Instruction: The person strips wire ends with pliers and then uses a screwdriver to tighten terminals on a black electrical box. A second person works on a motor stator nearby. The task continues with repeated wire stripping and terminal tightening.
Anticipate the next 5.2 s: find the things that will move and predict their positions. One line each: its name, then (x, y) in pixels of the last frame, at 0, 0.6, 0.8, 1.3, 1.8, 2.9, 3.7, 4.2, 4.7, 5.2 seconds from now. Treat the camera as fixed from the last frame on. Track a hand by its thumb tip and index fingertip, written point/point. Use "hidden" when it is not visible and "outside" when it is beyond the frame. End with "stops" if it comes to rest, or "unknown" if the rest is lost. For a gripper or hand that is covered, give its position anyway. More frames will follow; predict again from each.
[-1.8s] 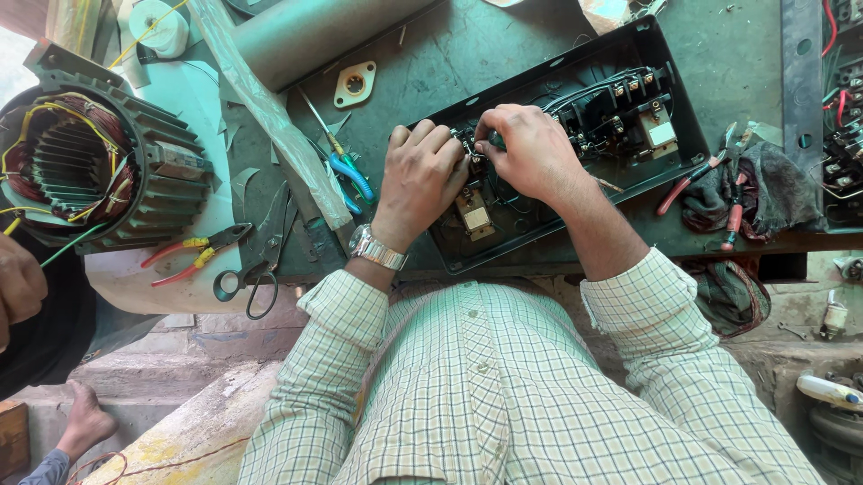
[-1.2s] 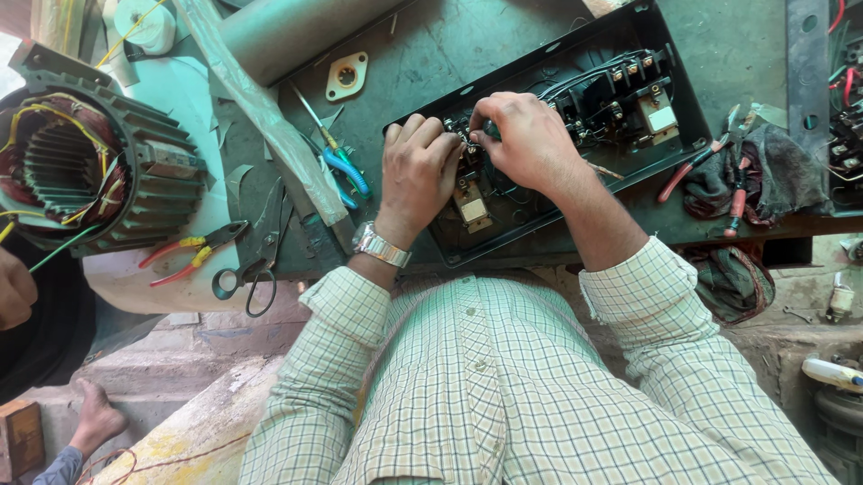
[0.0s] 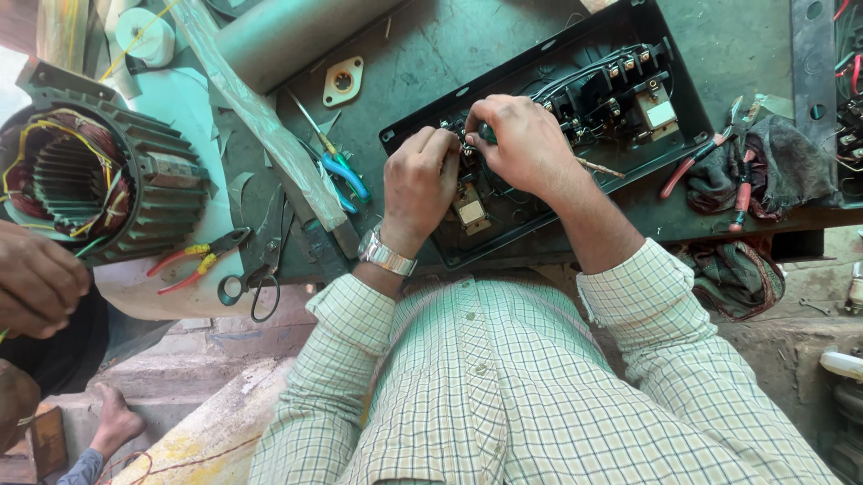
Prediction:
green-handled screwdriver: (587, 164) (591, 168) (591, 168) (589, 164) (594, 166) (584, 116) (561, 119) (558, 121) (568, 116) (570, 114)
right hand: (470, 137)/(478, 130) (476, 139)/(482, 132) (477, 142)/(484, 135) (473, 148)/(483, 138) (474, 140)/(480, 134) (544, 80)/(541, 76) (673, 49)/(640, 71) (659, 58)/(641, 86) (684, 34)/(653, 70) (688, 29)/(656, 68)

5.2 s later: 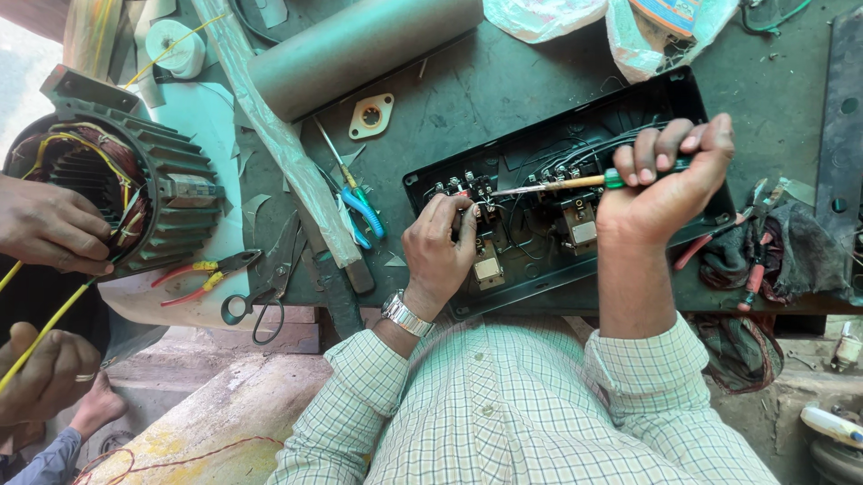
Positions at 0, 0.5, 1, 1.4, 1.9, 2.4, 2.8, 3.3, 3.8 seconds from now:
green-handled screwdriver: (596, 181) (591, 182) (592, 184) (588, 172) (588, 167) (600, 173) (590, 173) (584, 159) (584, 161)
right hand: (726, 121)/(688, 151) (723, 126)/(683, 160) (721, 131)/(684, 163) (704, 108)/(676, 139) (707, 95)/(672, 127) (734, 104)/(690, 142) (714, 109)/(675, 142) (708, 75)/(669, 110) (710, 74)/(670, 108)

